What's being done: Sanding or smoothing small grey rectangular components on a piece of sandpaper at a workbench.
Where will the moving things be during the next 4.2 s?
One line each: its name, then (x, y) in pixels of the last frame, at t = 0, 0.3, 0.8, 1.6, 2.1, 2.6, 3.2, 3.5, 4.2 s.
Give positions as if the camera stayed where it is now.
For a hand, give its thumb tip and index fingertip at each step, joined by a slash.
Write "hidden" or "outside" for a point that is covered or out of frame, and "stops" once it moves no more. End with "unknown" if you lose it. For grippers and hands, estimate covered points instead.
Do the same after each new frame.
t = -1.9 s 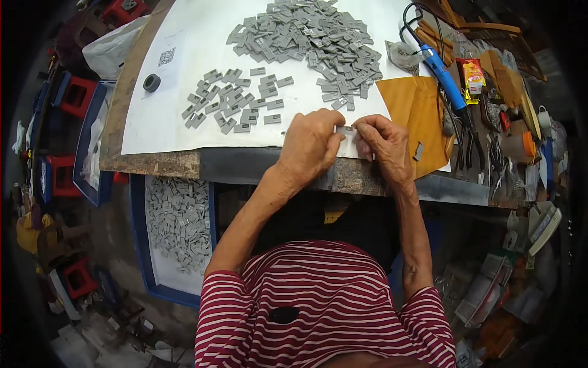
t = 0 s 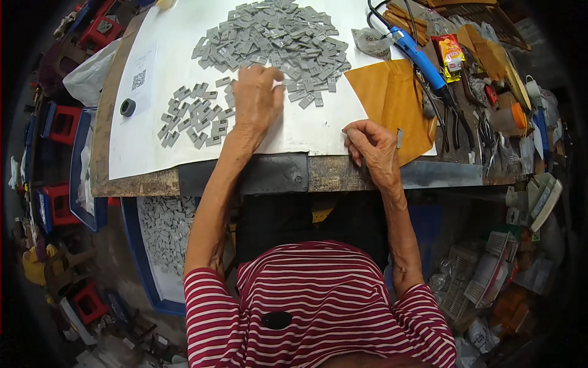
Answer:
small grey rectangular piece: hidden hidden hidden (332, 132) (342, 142) (347, 144) stops
left hand: (279, 87)/(280, 79) (295, 90)/(293, 83) (298, 88)/(297, 84) (331, 137)/(331, 130) (340, 151)/(343, 142) (343, 147)/(346, 140) (342, 150)/(345, 138) stops
right hand: (351, 131)/(345, 133) (360, 137)/(353, 137) (416, 130)/(414, 127) (405, 131)/(406, 129) (407, 130)/(409, 129) (412, 126)/(408, 132) (408, 130)/(411, 130) (408, 134)/(411, 133) (408, 137)/(410, 133)

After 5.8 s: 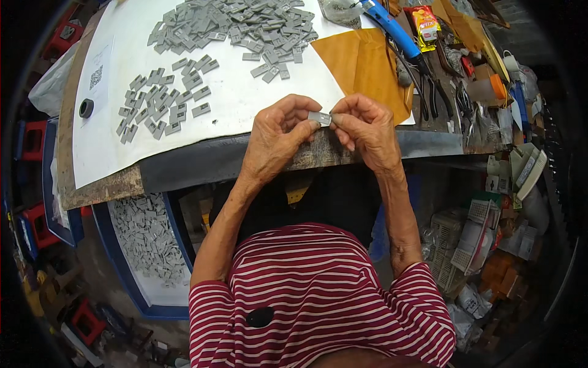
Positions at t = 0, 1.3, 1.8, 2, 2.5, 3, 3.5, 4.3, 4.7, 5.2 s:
small grey rectangular piece: (319, 119) (319, 123) (321, 119) (321, 120) (301, 105) (229, 79) hidden hidden hidden hidden
small grey rectangular piece: (251, 57) (251, 57) (251, 57) (251, 57) (251, 57) (251, 57) (251, 57) hidden hidden (274, 91)
left hand: (316, 124)/(319, 112) (315, 129)/(320, 119) (318, 125)/(321, 116) (319, 126)/(320, 117) (297, 113)/(294, 102) (230, 85)/(226, 80) (213, 79)/(209, 70) (243, 66)/(241, 63) (250, 76)/(251, 69) (263, 100)/(268, 89)
right hand: (337, 115)/(334, 113) (329, 123)/(329, 118) (331, 115)/(329, 114) (331, 114)/(329, 113) (331, 102)/(327, 107) (335, 110)/(331, 114) unknown

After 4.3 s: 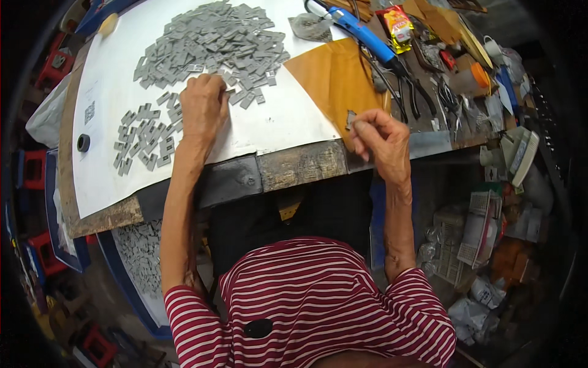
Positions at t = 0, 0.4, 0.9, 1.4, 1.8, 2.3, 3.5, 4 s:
small grey rectangular piece: hidden hidden (252, 117) (263, 124) (276, 128) (274, 128) (277, 130) (276, 136)
tiny metal clip: hidden hidden hidden hidden (343, 111) (292, 126) hidden hidden
left hand: (225, 93)/(222, 91) (229, 105)/(229, 98) (244, 125)/(246, 115) (257, 132)/(257, 122) (272, 136)/(275, 123) (270, 129)/(272, 118) (275, 131)/(276, 124) (274, 143)/(271, 129)
right hand: (359, 123)/(354, 125) (368, 112)/(367, 110) (363, 114)/(363, 111) (365, 113)/(366, 113) (348, 114)/(345, 117) (298, 126)/(298, 130) (285, 127)/(285, 130) (287, 130)/(287, 132)

